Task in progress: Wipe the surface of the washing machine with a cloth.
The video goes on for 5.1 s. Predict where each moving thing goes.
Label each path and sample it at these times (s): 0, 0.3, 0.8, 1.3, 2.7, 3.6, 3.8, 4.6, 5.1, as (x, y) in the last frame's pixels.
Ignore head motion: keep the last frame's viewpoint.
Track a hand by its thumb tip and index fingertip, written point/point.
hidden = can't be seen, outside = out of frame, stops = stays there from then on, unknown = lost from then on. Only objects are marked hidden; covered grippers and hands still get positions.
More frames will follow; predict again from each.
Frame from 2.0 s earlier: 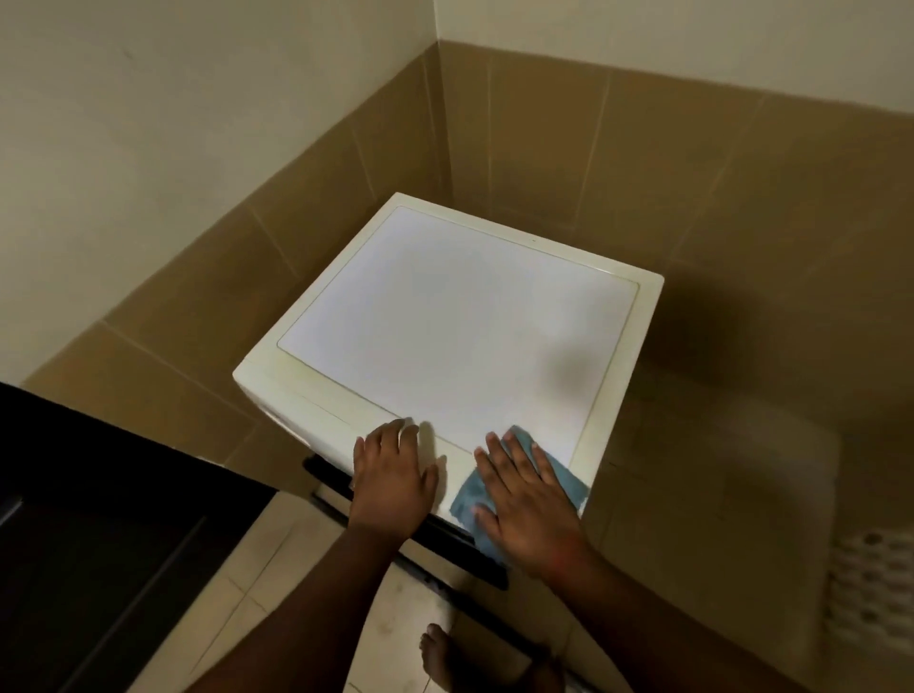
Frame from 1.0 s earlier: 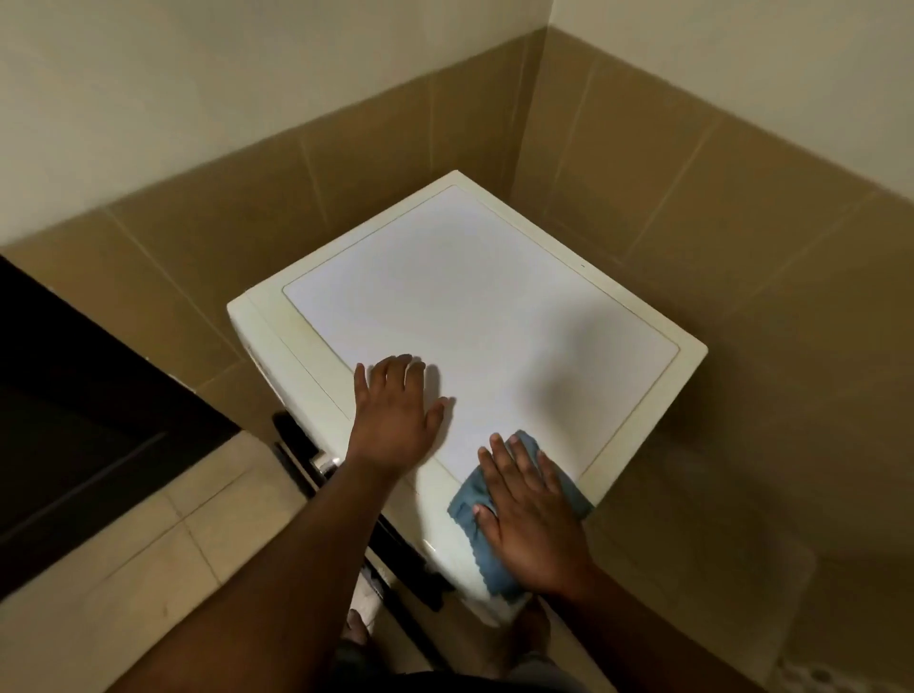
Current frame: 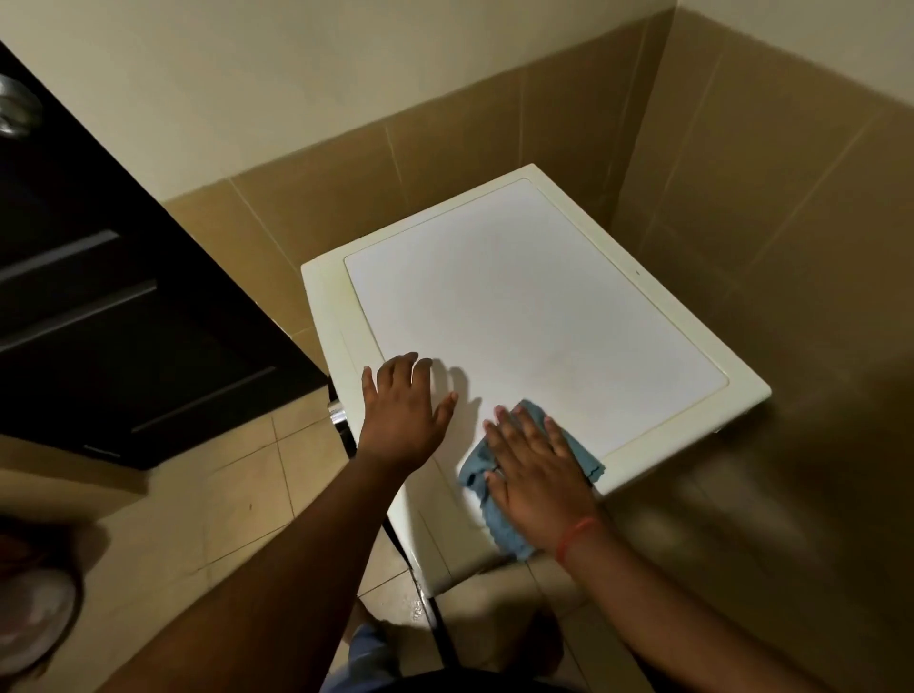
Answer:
blue cloth: (527, 473) (485, 492) (413, 457) (397, 446) (598, 450) (645, 411) (642, 417) (674, 385) (682, 375)
left hand: (451, 393)/(426, 363) (419, 389)/(393, 356) (365, 384)/(338, 359) (324, 399)/(298, 373) (509, 406)/(479, 369) (523, 386)/(493, 350) (513, 385)/(480, 353) (540, 380)/(508, 347) (527, 382)/(494, 350)
right hand: (493, 470)/(497, 423) (446, 500)/(449, 447) (375, 465)/(382, 423) (357, 455)/(366, 405) (561, 450)/(563, 405) (600, 419)/(596, 377) (599, 431)/(591, 389) (628, 385)/(629, 351) (636, 372)/(640, 337)

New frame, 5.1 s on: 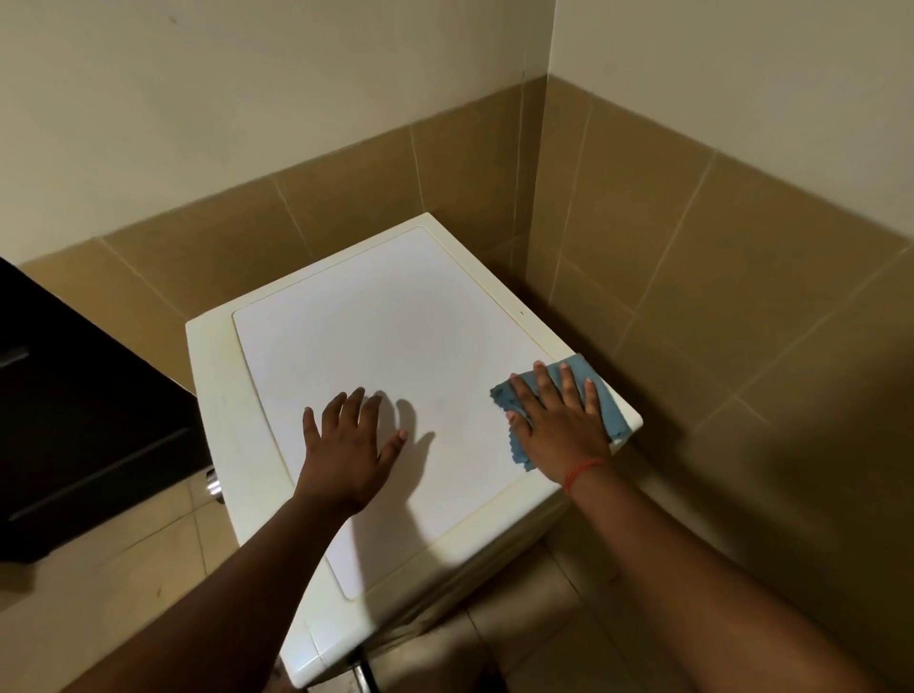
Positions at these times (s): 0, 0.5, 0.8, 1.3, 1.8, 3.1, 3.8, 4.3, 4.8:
blue cloth: (558, 410) (539, 403) (514, 399) (393, 484) (295, 504) (255, 473) (337, 483) (406, 419) (447, 402)
left hand: (400, 432)/(374, 399) (350, 451)/(328, 416) (316, 456)/(297, 421) (239, 492)/(222, 459) (205, 498)/(184, 470) (176, 452)/(171, 420) (227, 450)/(197, 422) (266, 435)/(236, 407) (299, 415)/(272, 383)
right hand: (514, 411)/(520, 375) (496, 408)/(498, 370) (472, 403)/(478, 367) (355, 506)/(354, 463) (245, 533)/(250, 485) (215, 492)/(226, 447) (304, 510)/(297, 470) (375, 436)/(373, 402) (418, 421)/(409, 390)

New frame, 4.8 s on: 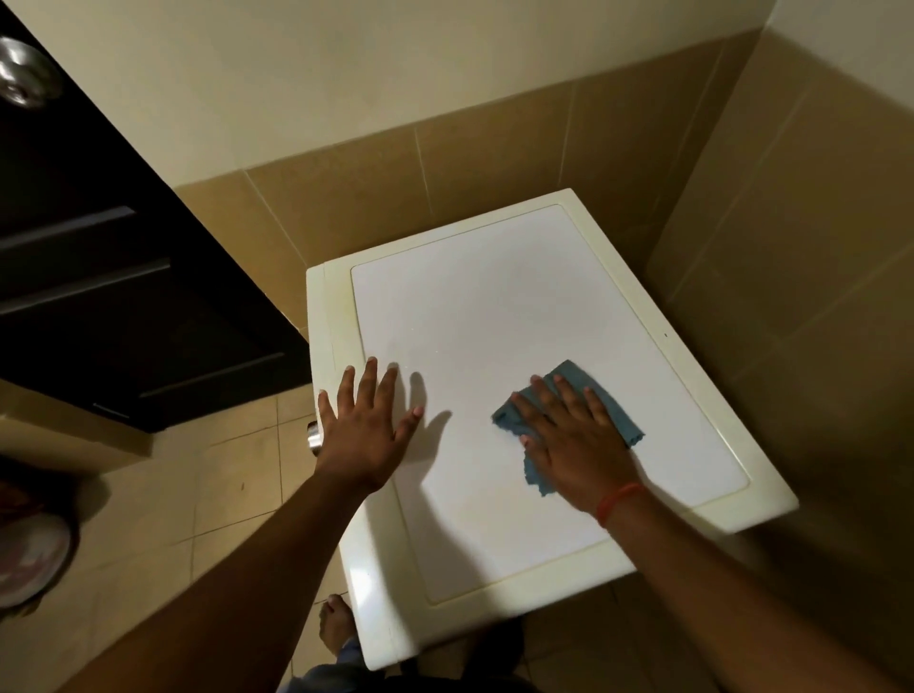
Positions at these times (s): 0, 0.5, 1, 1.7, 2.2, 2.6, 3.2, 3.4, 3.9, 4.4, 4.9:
blue cloth: (567, 424) (618, 417) (673, 371) (617, 375) (571, 393) (481, 431) (386, 446) (365, 396) (345, 363) (346, 379) (349, 421)
left hand: (415, 406)/(391, 363) (450, 405)/(428, 356) (463, 395)/(440, 346) (442, 393)/(419, 345) (418, 390)/(394, 343) (396, 397)/(372, 350) (287, 382)/(271, 345) (280, 377)/(264, 340) (272, 358)/(265, 325) (273, 344)/(271, 310) (289, 355)/(278, 325)
right hand: (531, 437)/(525, 398) (577, 426)/(580, 387) (637, 362)/(652, 335) (569, 386)/(582, 348) (536, 393)/(538, 362) (445, 449)/(441, 413) (344, 457)/(353, 417) (327, 406)/(338, 371) (305, 377)/(318, 345) (311, 393)/(324, 353) (305, 429)/(319, 392)

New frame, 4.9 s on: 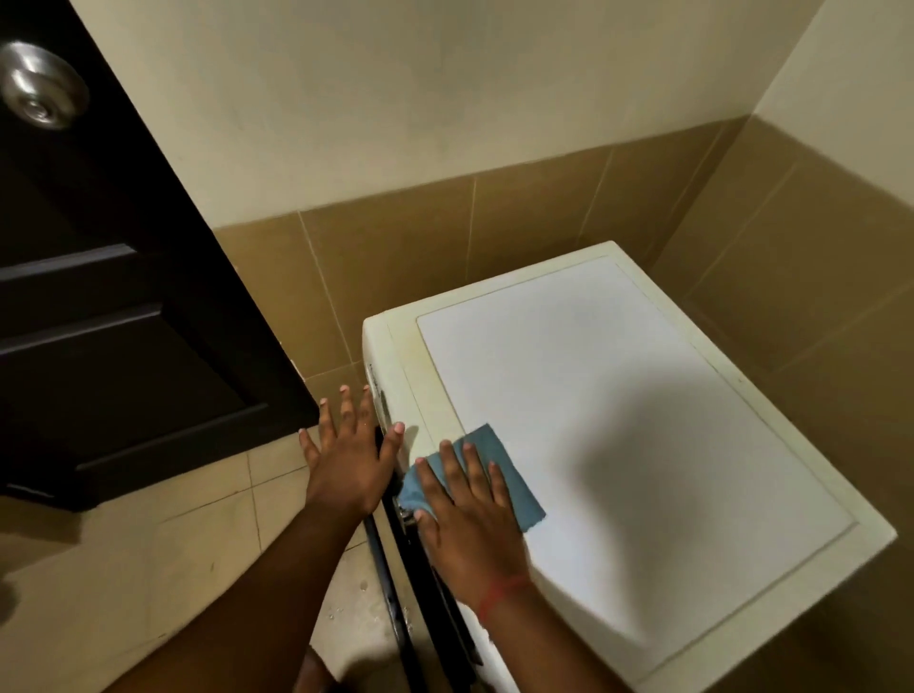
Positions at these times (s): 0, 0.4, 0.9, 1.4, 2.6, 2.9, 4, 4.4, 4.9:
blue cloth: (471, 493) (526, 504) (628, 459) (712, 406) (580, 398) (511, 409) (452, 421) (472, 461) (481, 486)
left hand: (396, 423)/(363, 386) (468, 437)/(420, 397) (515, 464)/(462, 421) (537, 453)/(480, 412) (450, 454)/(406, 412) (394, 473)/(356, 430) (393, 453)/(356, 415) (366, 447)/(332, 407) (350, 452)/(320, 417)
right hand: (423, 508)/(426, 462) (493, 525)/(480, 494) (597, 478)/(582, 441) (683, 411)/(669, 384) (551, 403)/(539, 370) (481, 422)/(471, 381) (415, 440)/(411, 404) (435, 478)/(431, 439) (444, 513)/(437, 464)

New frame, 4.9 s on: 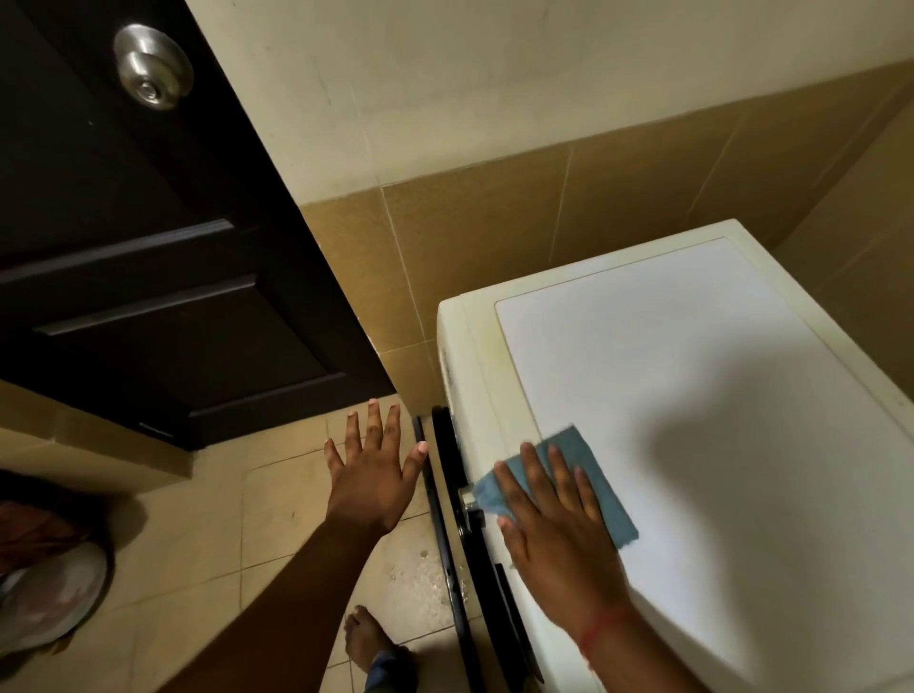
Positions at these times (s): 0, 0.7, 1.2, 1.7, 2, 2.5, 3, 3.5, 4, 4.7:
blue cloth: (554, 497) (737, 471) (828, 447) (884, 411) (880, 389) (881, 391) (644, 509) (584, 531) (556, 481) (526, 485)
left hand: (420, 442)/(393, 402) (580, 446)/(539, 391) (605, 470)/(556, 412) (618, 485)/(563, 421) (590, 484)/(532, 421) (589, 485)/(526, 425) (535, 480)/(483, 431) (509, 475)/(460, 432) (471, 457)/(431, 413) (373, 382)/(366, 331)
right hand: (512, 519)/(508, 466) (697, 490)/(682, 446) (778, 465)/(773, 418) (838, 408)/(836, 376) (827, 380)/(829, 347) (833, 382)/(830, 347) (604, 546)/(585, 490) (544, 574)/(526, 525) (511, 508)/(500, 459) (478, 486)/(502, 439)

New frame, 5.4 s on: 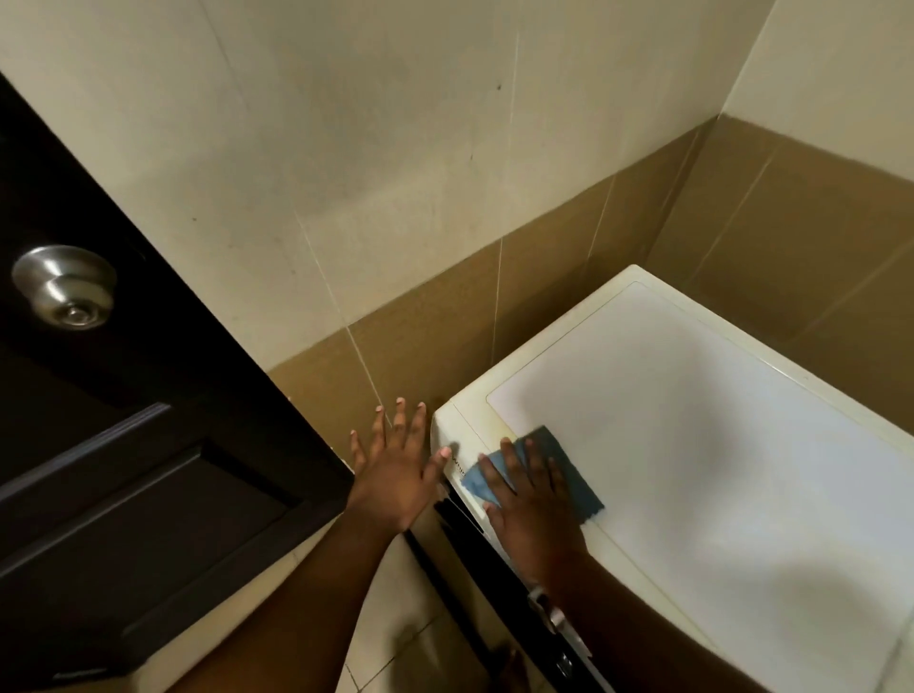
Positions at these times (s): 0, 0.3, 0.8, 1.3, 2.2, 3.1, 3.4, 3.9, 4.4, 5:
blue cloth: (533, 486) (536, 494) (485, 422) (632, 471) (739, 516) (745, 449) (758, 422) (762, 375) (641, 290) (695, 352)
left hand: (444, 445)/(419, 400) (460, 403)/(440, 362) (497, 355)/(499, 320) (517, 368)/(530, 343) (590, 416)/(588, 373) (613, 371)/(615, 341) (625, 362)/(634, 332) (608, 331)/(617, 308) (580, 317)/(577, 298) (579, 320)/(580, 295)
right hand: (491, 512)/(489, 463) (489, 523)/(492, 475) (429, 440)/(449, 393) (602, 444)/(634, 430) (700, 490)/(721, 469) (712, 417)/(743, 409) (731, 389)/(763, 383) (737, 341)/(766, 339) (602, 270)/(614, 262) (668, 335)/(689, 327)

